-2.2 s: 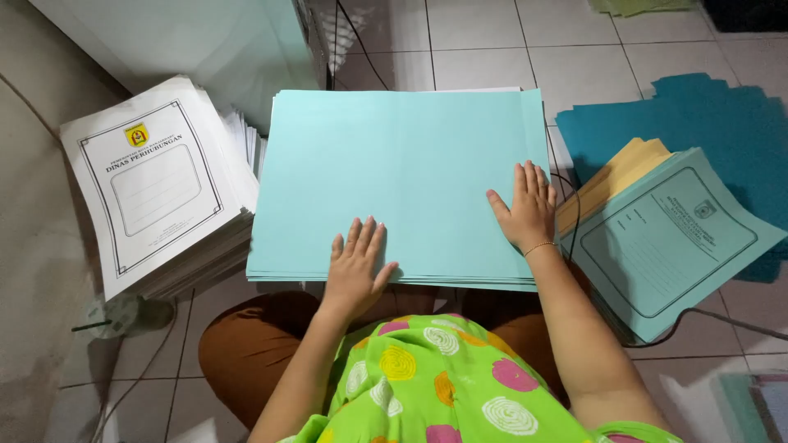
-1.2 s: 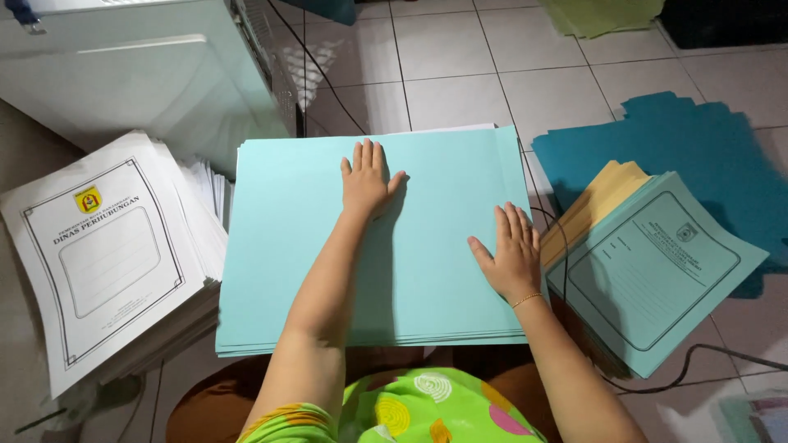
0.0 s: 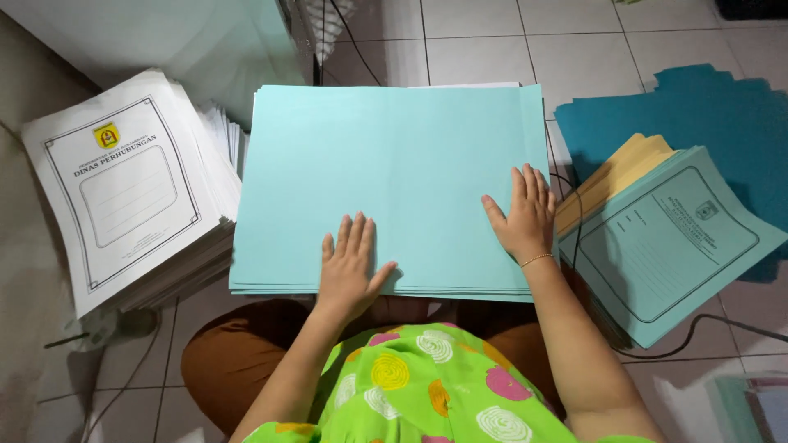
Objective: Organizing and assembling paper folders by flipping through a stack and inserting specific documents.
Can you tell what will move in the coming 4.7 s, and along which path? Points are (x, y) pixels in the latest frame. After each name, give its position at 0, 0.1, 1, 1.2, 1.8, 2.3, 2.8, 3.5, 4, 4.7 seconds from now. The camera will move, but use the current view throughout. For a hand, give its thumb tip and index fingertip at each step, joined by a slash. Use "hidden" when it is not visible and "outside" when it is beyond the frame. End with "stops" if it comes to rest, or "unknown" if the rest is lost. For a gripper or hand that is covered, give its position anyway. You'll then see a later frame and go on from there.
left hand: (396, 263)/(371, 222) (349, 269)/(316, 234) (310, 278)/(256, 253) (399, 315)/(390, 255) (434, 175)/(416, 136) (413, 189)/(418, 145) (418, 274)/(399, 225) (409, 298)/(399, 250) (259, 273)/(228, 268) (240, 279)/(230, 272)
right hand: (483, 198)/(513, 173) (483, 199)/(513, 173) (482, 200)/(512, 174) (483, 200)/(513, 174) (485, 201)/(513, 176) (484, 198)/(512, 174) (484, 199)/(512, 174) (484, 201)/(512, 177) (514, 189)/(553, 175) (540, 173)/(542, 168)

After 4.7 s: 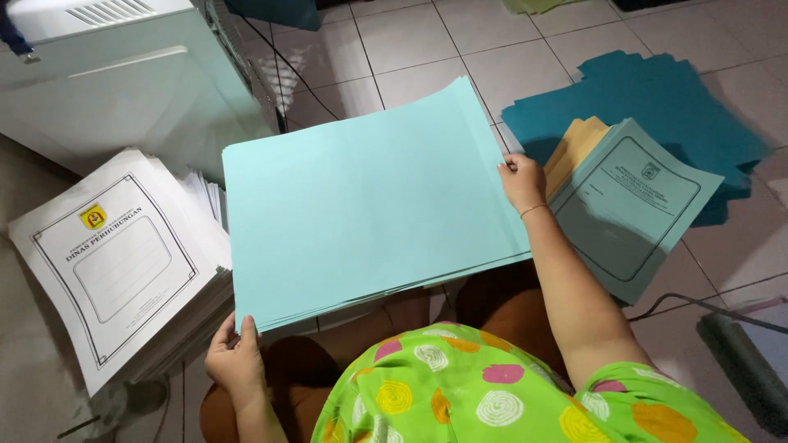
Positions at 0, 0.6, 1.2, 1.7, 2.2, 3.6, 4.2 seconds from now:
light teal folder with printed cover: (633, 207) (633, 207) (635, 207) (633, 204) (646, 186) (429, 184) (378, 199)
left hand: (248, 318)/(236, 314) (457, 243)/(441, 211) (541, 265)/(552, 250) (547, 253)/(549, 244) (612, 237)/(610, 229) (429, 284)/(385, 267) (357, 271)/(368, 281)
right hand: (500, 164)/(501, 161) (590, 211)/(620, 207) (631, 255)/(653, 280) (620, 269)/(653, 291) (627, 263)/(649, 285) (505, 239)/(512, 223) (485, 240)/(509, 215)

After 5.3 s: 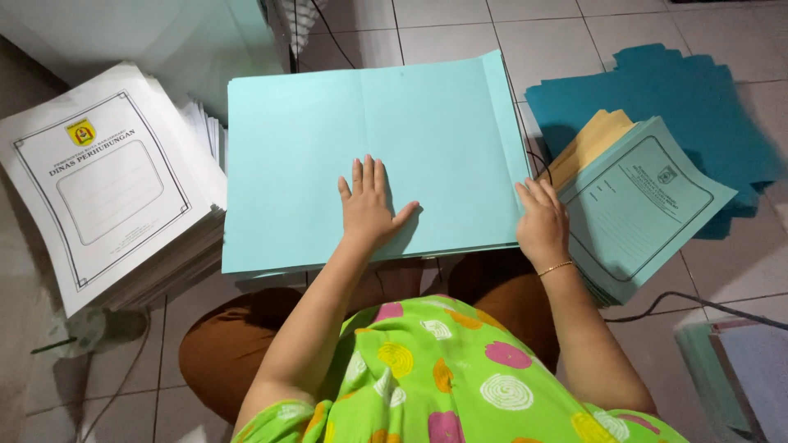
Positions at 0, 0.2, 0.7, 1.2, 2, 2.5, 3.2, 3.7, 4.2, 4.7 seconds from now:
left hand: (417, 203)/(378, 165) (420, 204)/(380, 166) (413, 199)/(370, 165) (413, 196)/(370, 164) (393, 185)/(372, 163) (371, 196)/(371, 163) (367, 194)/(374, 167) stops
right hand: (530, 209)/(519, 185) (486, 177)/(508, 157) (461, 119)/(494, 104) (455, 118)/(491, 98) (446, 225)/(476, 198) (481, 232)/(507, 203) (471, 174)/(502, 152) (463, 116)/(495, 101) (466, 154)/(504, 136) (467, 130)/(497, 110)

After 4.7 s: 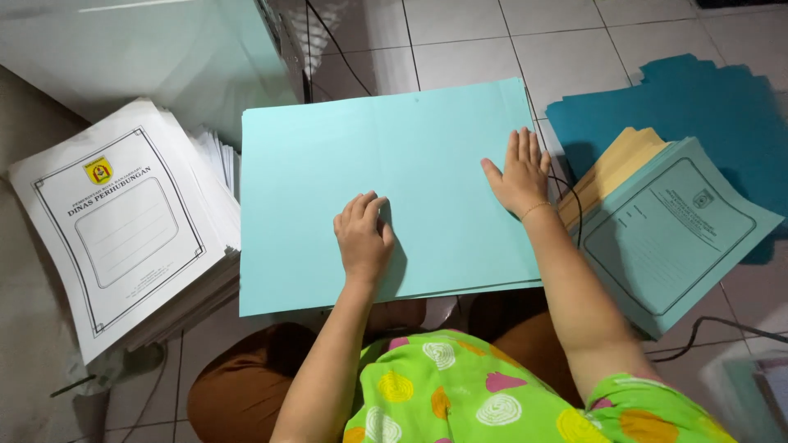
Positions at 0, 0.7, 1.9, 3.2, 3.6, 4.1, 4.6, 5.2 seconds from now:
left hand: (378, 223)/(384, 202) (380, 218)/(386, 203) (386, 218)/(386, 207) (388, 217)/(383, 210) (382, 218)/(384, 211) (381, 219)/(383, 210) (410, 223)/(404, 190) (412, 157)/(386, 131)
right hand: (483, 160)/(515, 137) (447, 288)/(459, 247) (474, 109)/(507, 91) (499, 253)/(535, 227) (433, 288)/(436, 250) (410, 314)/(410, 269) (503, 193)/(528, 166) (501, 191)/(528, 162)

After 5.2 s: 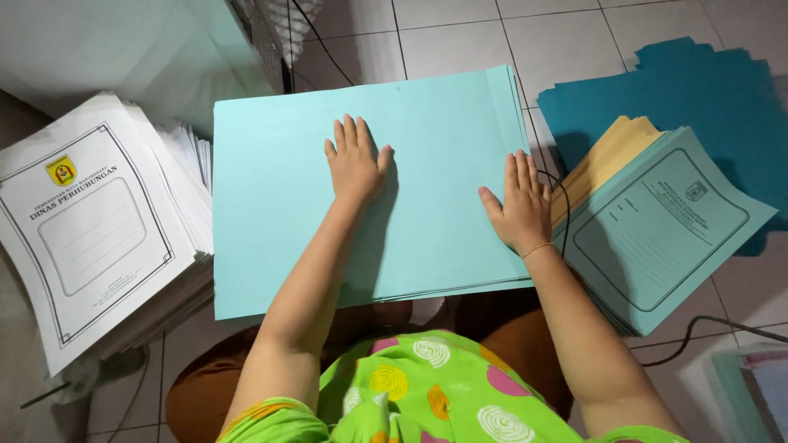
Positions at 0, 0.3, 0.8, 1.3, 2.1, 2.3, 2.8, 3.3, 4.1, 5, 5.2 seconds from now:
left hand: (390, 154)/(363, 126) (392, 286)/(405, 245) (400, 152)/(377, 123) (277, 282)/(233, 263) (333, 298)/(283, 275) (412, 311)/(397, 249) (402, 171)/(367, 141) (389, 190)/(381, 142) (285, 283)/(236, 266) (341, 292)/(296, 260) (411, 291)/(404, 228)

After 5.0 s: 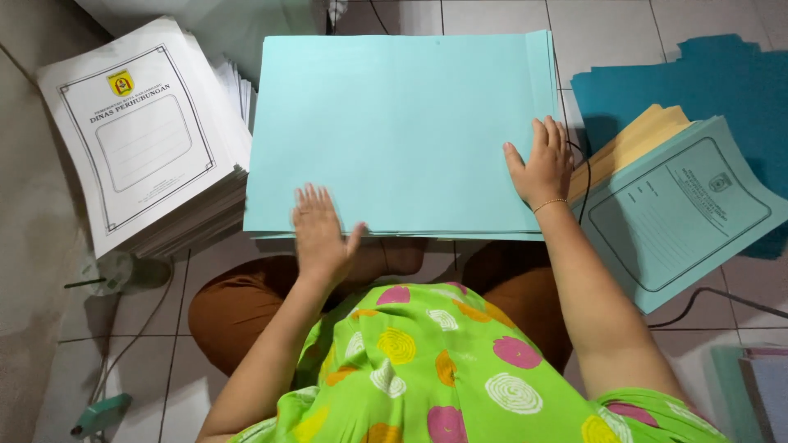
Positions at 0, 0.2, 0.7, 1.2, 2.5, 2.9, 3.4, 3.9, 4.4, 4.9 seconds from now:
left hand: (364, 225)/(326, 192) (429, 232)/(430, 175) (436, 126)/(421, 86) (423, 130)/(429, 88) (329, 220)/(289, 199) (410, 227)/(405, 181) (434, 109)/(412, 75) (421, 128)/(419, 85) (405, 212)/(387, 172) (367, 208)/(324, 180)

